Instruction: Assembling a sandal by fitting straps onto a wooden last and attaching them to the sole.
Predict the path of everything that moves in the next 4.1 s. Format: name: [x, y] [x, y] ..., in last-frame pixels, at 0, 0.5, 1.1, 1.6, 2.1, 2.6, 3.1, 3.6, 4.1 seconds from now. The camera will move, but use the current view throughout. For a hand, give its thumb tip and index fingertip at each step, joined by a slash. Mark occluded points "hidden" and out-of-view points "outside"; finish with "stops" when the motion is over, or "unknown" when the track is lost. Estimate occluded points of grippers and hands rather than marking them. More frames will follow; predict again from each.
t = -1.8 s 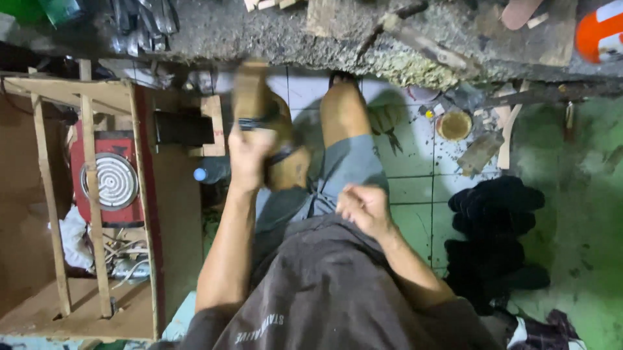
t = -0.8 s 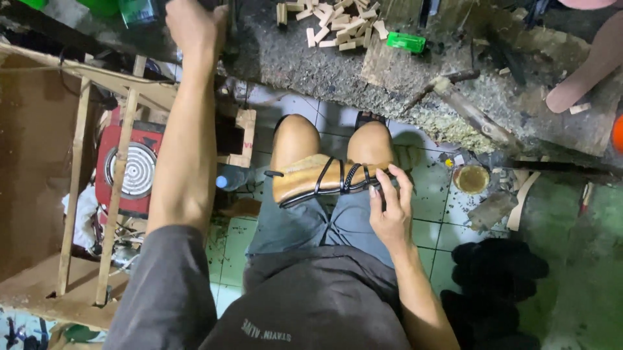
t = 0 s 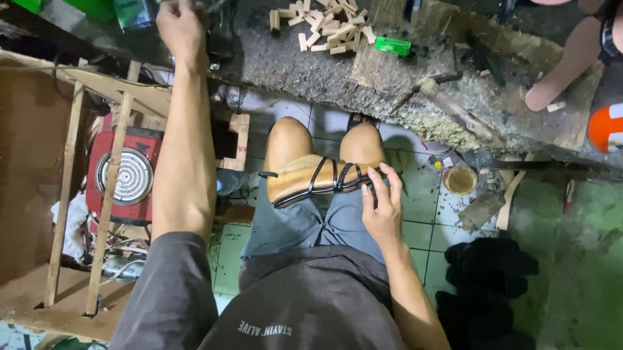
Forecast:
black strappy sandal: [331, 182] [335, 178] [334, 156] [332, 157] [335, 158] [344, 158] [340, 158] [338, 165] [334, 164]
wooden shoe last: [316, 175] [314, 174] [319, 173] [323, 171] [340, 172] [346, 172] [342, 171] [338, 178] [340, 180]
metal shank strip: [214, 8] [363, 199] [329, 170] [315, 161] [337, 160] [339, 157] [335, 157] [333, 165] [333, 165]
wooden-handled hammer: [453, 107] [453, 107] [453, 107] [453, 107] [453, 107] [446, 106] [377, 179] [431, 259] [399, 184]
left hand: outside/[193, 5] [345, 208]/[345, 198] [276, 145]/[291, 136] [302, 151]/[294, 137] [304, 154]/[288, 134] [308, 149]/[286, 131] [305, 151]/[279, 132] [300, 160]/[274, 144] [301, 161]/[274, 145]
right hand: [367, 187]/[369, 171] [364, 201]/[357, 185] [337, 174]/[333, 168] [324, 165]/[321, 160] [354, 163]/[360, 154] [441, 114]/[459, 104] [380, 195]/[379, 194] [403, 264]/[390, 237] [381, 205]/[385, 208]

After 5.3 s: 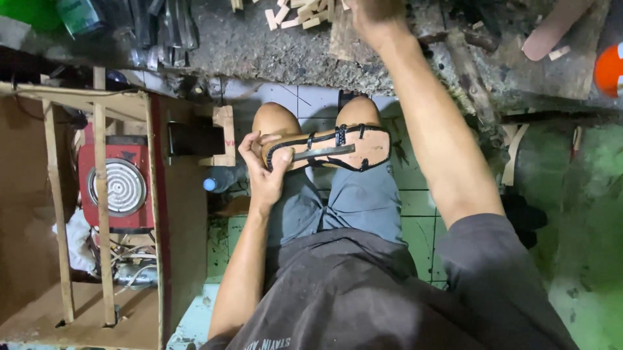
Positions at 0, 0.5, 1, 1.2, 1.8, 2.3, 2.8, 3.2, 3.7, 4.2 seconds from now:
wooden shoe last: [287, 141] [327, 164] [329, 161] [329, 159] [330, 158] [329, 158] [323, 159] hidden hidden hidden
small beige filler piece: hidden hidden hidden hidden hidden [328, 7] [320, 140] [317, 144] [320, 145] hidden
left hand: [288, 153]/[255, 133] [290, 146]/[258, 125] [287, 143]/[264, 121] [286, 142]/[270, 121] [285, 140]/[274, 124] [286, 141]/[274, 125] [292, 147]/[295, 131] [301, 143]/[302, 137] [314, 139]/[302, 138] [319, 145]/[298, 138]

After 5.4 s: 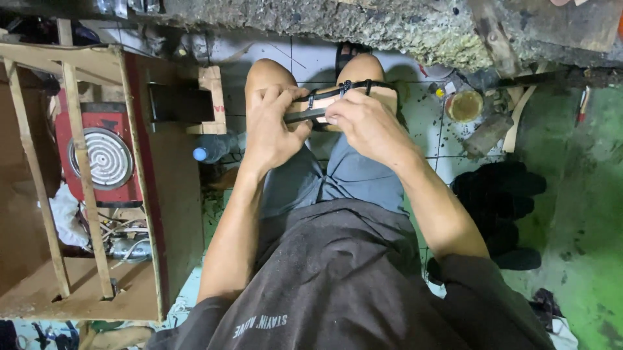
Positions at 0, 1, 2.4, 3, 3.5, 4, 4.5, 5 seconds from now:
black strappy sandal: [333, 105] [330, 105] [327, 106] [322, 96] [336, 94] [336, 96] [353, 121] [341, 168]
wooden shoe last: hidden hidden [291, 96] hidden hidden hidden [328, 116] [341, 123]
pink outsole: hidden hidden [413, 126] [333, 122] [357, 102] [377, 99] [405, 122] [393, 188]
left hand: [307, 127]/[305, 95] [318, 123]/[304, 94] [256, 106]/[277, 92] [280, 115]/[268, 92] [285, 110]/[270, 92] [283, 109]/[271, 96] [293, 155]/[281, 145] [333, 149]/[335, 156]
right hand: [335, 119]/[329, 119] [360, 98]/[367, 100] [384, 115]/[386, 113] [325, 113]/[325, 117] [399, 107]/[398, 111] [394, 105]/[395, 114] [378, 120]/[407, 92] [352, 146]/[352, 132]

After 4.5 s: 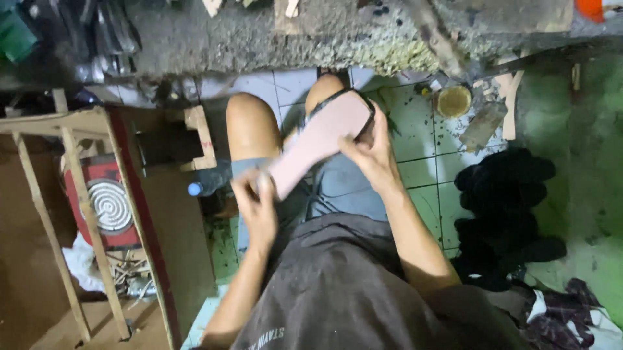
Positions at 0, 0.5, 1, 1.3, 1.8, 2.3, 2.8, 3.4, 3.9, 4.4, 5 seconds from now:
black strappy sandal: [319, 139] [311, 186] [273, 199] [299, 176] [306, 173] [305, 168] [293, 170] [290, 150] [284, 153] [281, 154] [272, 152]
wooden shoe last: [294, 138] [304, 144] [293, 141] [286, 175] [295, 181] [291, 172] [305, 156] [298, 137] [285, 139] [260, 142] [262, 140]
pink outsole: [319, 143] [315, 192] [279, 208] [305, 175] [311, 174] [308, 171] [299, 178] [297, 159] [288, 158] [283, 166] [274, 161]
left hand: [267, 180]/[256, 172] [298, 170]/[305, 176] [283, 228]/[222, 196] [312, 221]/[282, 185] [307, 185]/[286, 168] [303, 163]/[290, 154] [309, 185]/[301, 142] [304, 170]/[289, 138] [305, 161]/[290, 135] [269, 171]/[203, 138] [277, 164]/[258, 142]
right hand: [341, 135]/[368, 103] [317, 164]/[317, 150] [235, 193]/[231, 181] [319, 205]/[331, 171] [317, 183]/[318, 181] [312, 164]/[320, 188] [317, 185]/[320, 144] [323, 154]/[318, 127] [323, 142]/[323, 111] [310, 165]/[291, 141] [279, 163]/[284, 131]

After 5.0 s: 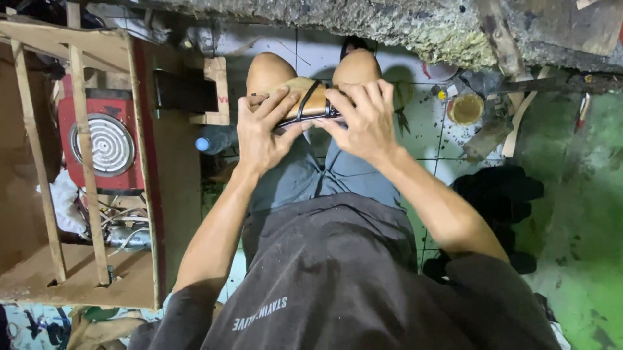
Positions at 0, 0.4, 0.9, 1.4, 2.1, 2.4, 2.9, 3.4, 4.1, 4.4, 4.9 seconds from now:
black strappy sandal: [310, 112] [323, 109] [339, 108] [343, 84] [296, 121] [298, 120] [321, 109] [324, 100] stops
wooden shoe last: [302, 97] [314, 96] [304, 95] [359, 23] [330, 97] [303, 108] [326, 94] [324, 91] [323, 88] [326, 89] [334, 86]
wooden-handled hammer: [498, 37] [498, 37] [498, 37] [498, 37] [498, 37] [498, 37] [498, 37] [498, 37] [421, 150] [380, 151] [481, 15]
pink outsole: [310, 122] [322, 123] [340, 115] [344, 82] [294, 136] [301, 135] [331, 121] [328, 116] [329, 109] [326, 113] [325, 115]
left hand: [312, 127]/[297, 98] [317, 127]/[302, 98] [352, 120]/[355, 85] [349, 100]/[321, 57] [284, 140]/[266, 107] [294, 149]/[274, 102] [328, 130]/[298, 96] [327, 114]/[299, 87] [319, 136]/[309, 78] [318, 133]/[313, 81] [321, 109]/[313, 84]
right hand: [314, 125]/[327, 93] [334, 122]/[341, 90] [349, 111]/[366, 84] [379, 122]/[392, 53] [273, 135]/[283, 103] [305, 141]/[311, 88] [336, 122]/[347, 79] [354, 83]/[345, 75] [390, 148]/[389, 140] [346, 136]/[352, 134] [453, 30]/[479, 12]

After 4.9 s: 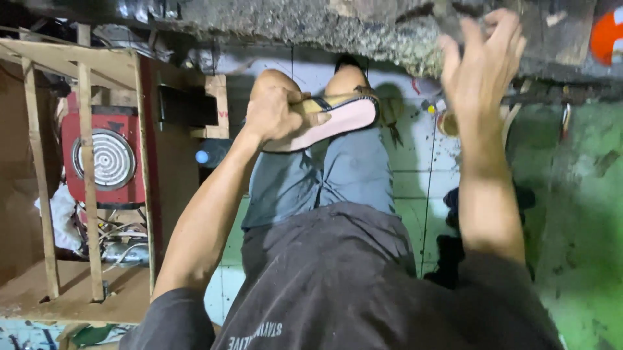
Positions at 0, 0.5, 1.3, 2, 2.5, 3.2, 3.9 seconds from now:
black strappy sandal: [319, 112] [324, 113] [331, 139] [321, 153] [255, 121] [269, 123] [229, 89]
wooden shoe last: [329, 99] [326, 103] [333, 94] [336, 164] [265, 126] [290, 144] [337, 202]
pink outsole: [321, 125] [326, 124] [331, 142] [315, 155] hidden hidden hidden
left hand: [318, 119]/[310, 97] [312, 142]/[312, 91] [324, 140]/[314, 116] [291, 110]/[301, 119] [198, 83]/[241, 72] [309, 154]/[282, 117] [215, 110]/[252, 64]
right hand: [434, 47]/[456, 32] [331, 134]/[362, 92] [347, 135]/[358, 110] [347, 143]/[342, 118] [284, 172]/[295, 131] [304, 188]/[306, 128] [369, 237]/[348, 188]

